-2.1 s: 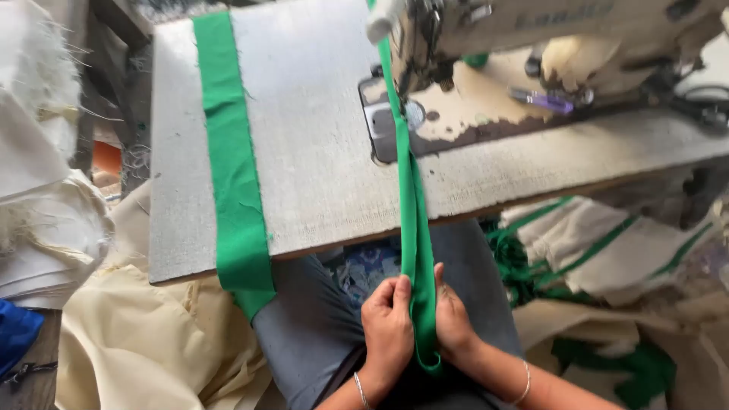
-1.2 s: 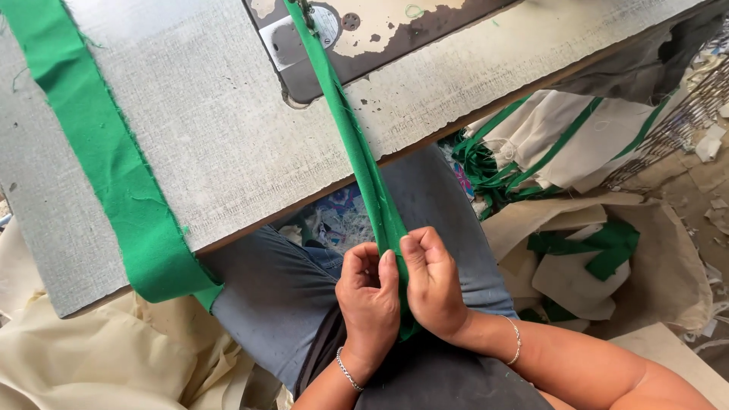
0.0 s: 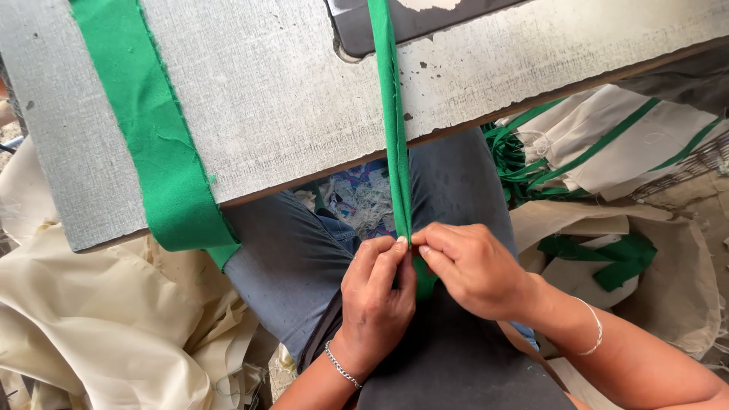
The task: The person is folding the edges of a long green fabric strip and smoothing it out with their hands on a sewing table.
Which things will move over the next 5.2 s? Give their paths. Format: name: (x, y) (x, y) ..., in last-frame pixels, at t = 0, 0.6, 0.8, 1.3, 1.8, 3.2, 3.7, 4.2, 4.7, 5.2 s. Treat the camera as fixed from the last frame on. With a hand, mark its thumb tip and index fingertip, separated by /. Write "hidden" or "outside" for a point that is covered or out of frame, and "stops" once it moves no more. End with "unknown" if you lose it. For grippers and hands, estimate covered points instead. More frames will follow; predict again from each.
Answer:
green fabric strip: (393, 120) (397, 53) (401, 41) (398, 33) (400, 83) (406, 112) (415, 105) (403, 101) (415, 112) (411, 113)
left hand: (403, 249)/(403, 244) (393, 146)/(404, 152) (411, 146)/(394, 154) (401, 132)/(381, 136) (385, 61)/(395, 23) (382, 64)/(389, 23) (420, 204)/(433, 181) (428, 178)/(429, 194) (399, 62)/(392, 7) (408, 233)/(448, 186)
right hand: (422, 248)/(412, 249) (438, 256)/(433, 249) (452, 254)/(442, 250) (464, 248)/(463, 251) (445, 248)/(440, 248) (445, 249)/(443, 252) (462, 239)/(458, 243) (453, 249)/(461, 255) (461, 253)/(452, 255) (456, 248)/(455, 249)

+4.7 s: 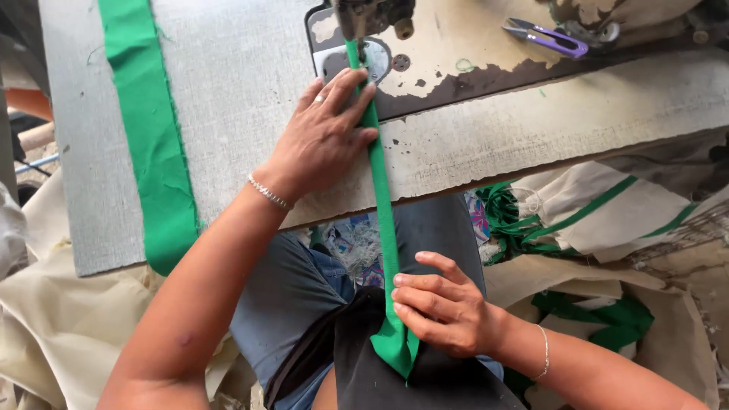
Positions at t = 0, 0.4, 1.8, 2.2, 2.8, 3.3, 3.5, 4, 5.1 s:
green fabric strip: (380, 182) (379, 182) (388, 227) (353, 60) (357, 96) (344, 83) (351, 116) (359, 134) (358, 154)
left hand: (375, 136)/(373, 91) (371, 286)/(408, 248) unknown
right hand: (405, 314)/(400, 314) (405, 308)/(406, 309) (390, 204)/(394, 211) (390, 136)/(395, 146) (396, 158)/(401, 129) (392, 258)/(399, 257) (367, 287)/(361, 281) (394, 226)/(379, 258) (377, 272)/(373, 287)

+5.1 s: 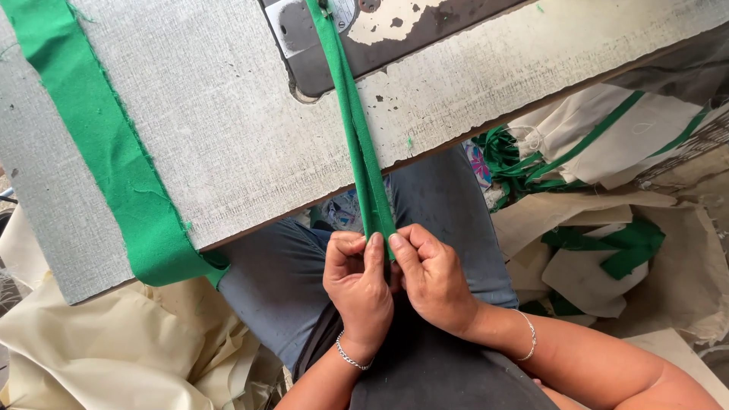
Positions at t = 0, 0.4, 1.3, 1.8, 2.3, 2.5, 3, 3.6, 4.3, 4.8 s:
green fabric strip: (351, 114) (353, 115) (344, 105) (344, 45) (335, 30) (346, 72) (349, 73) (357, 79) (327, 26) (319, 10)
left hand: (376, 238)/(366, 254) (382, 243)/(384, 240) (372, 272)/(388, 259) (370, 151)/(366, 145) (369, 104)/(363, 62) (400, 194)/(387, 136) (399, 225)/(406, 218) (349, 96)/(344, 51) (345, 91)/(345, 55) (337, 70)/(331, 38)
right hand: (394, 239)/(392, 254) (395, 244)/(398, 254) (389, 245)/(376, 246) (406, 257)/(405, 259) (409, 253)/(402, 251) (408, 248)/(409, 251) (419, 254)/(406, 252) (426, 266)/(406, 257) (401, 197)/(386, 199) (360, 103)/(368, 116)

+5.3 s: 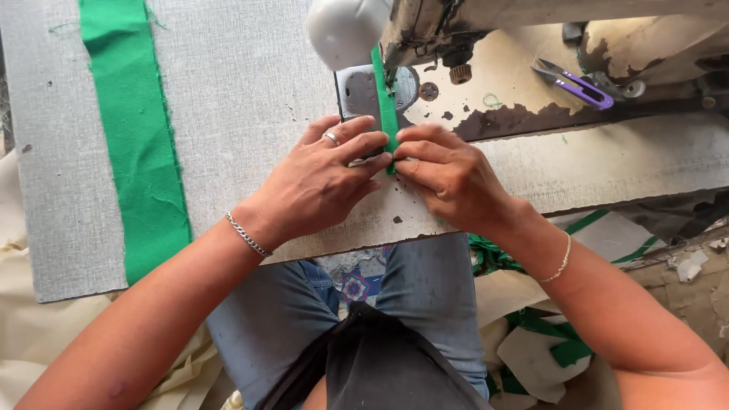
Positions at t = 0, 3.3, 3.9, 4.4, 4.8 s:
green fabric strip: (385, 100) hidden outside stops
green fabric strip: (137, 137) hidden (121, 131) (361, 268) (321, 238)
left hand: (377, 180)/(390, 159) (54, 169)/(56, 179) outside (385, 381)/(391, 334) (321, 259)/(356, 234)
right hand: (396, 167)/(397, 170) (55, 263)/(28, 246) (458, 128)/(481, 98) (359, 271)/(350, 255) (359, 349)/(350, 317)

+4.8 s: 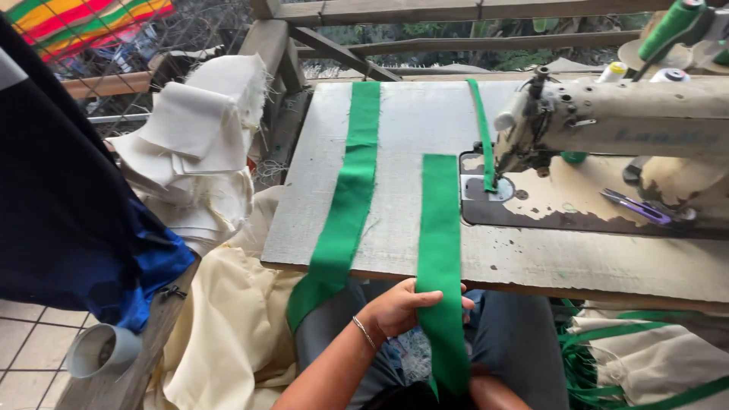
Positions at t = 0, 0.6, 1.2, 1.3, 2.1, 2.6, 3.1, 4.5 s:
green fabric strip: (440, 285) (452, 337) (470, 342) (468, 341) (464, 310) (467, 289) stops
left hand: (440, 295)/(463, 293) (444, 311)/(451, 310) (455, 357)/(458, 337) (464, 354)/(461, 327) (448, 298)/(458, 301) (457, 277)/(456, 282) (463, 283)/(461, 293) (453, 276)/(438, 271)
right hand: outside/(435, 387) (447, 376)/(441, 364) (471, 338)/(463, 328) (470, 330)/(464, 325) (479, 308)/(478, 289) (481, 286)/(481, 279) (479, 288)/(479, 285) (486, 278)/(489, 278)

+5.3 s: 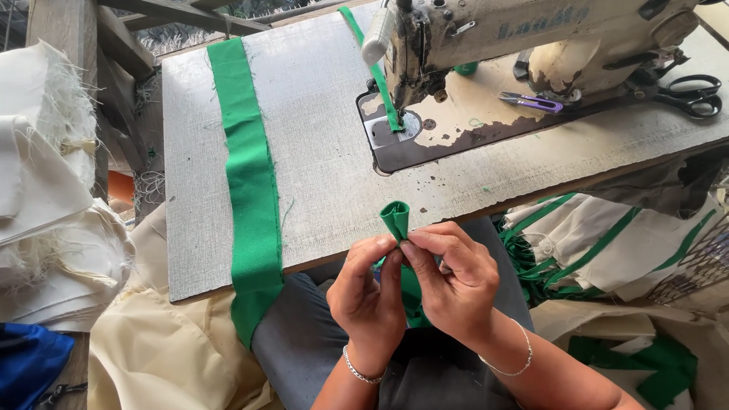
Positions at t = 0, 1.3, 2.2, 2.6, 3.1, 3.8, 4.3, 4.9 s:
green fabric strip: (403, 256) (404, 354) (413, 286) (428, 245) (430, 230) (432, 227) (424, 211) (424, 208)
left hand: (394, 255)/(389, 246) (394, 317)/(408, 306) (408, 236)/(408, 241) (424, 188)/(428, 191) (421, 176)/(426, 162) (417, 200)/(419, 184) (403, 162)/(404, 142) (404, 154)/(400, 137)
right hand: (409, 245)/(411, 240) (413, 302)/(412, 302) (422, 264)/(424, 267) (433, 215)/(432, 215) (425, 198)/(428, 193) (423, 196)/(426, 189) (410, 157)/(411, 150) (409, 148)/(406, 142)

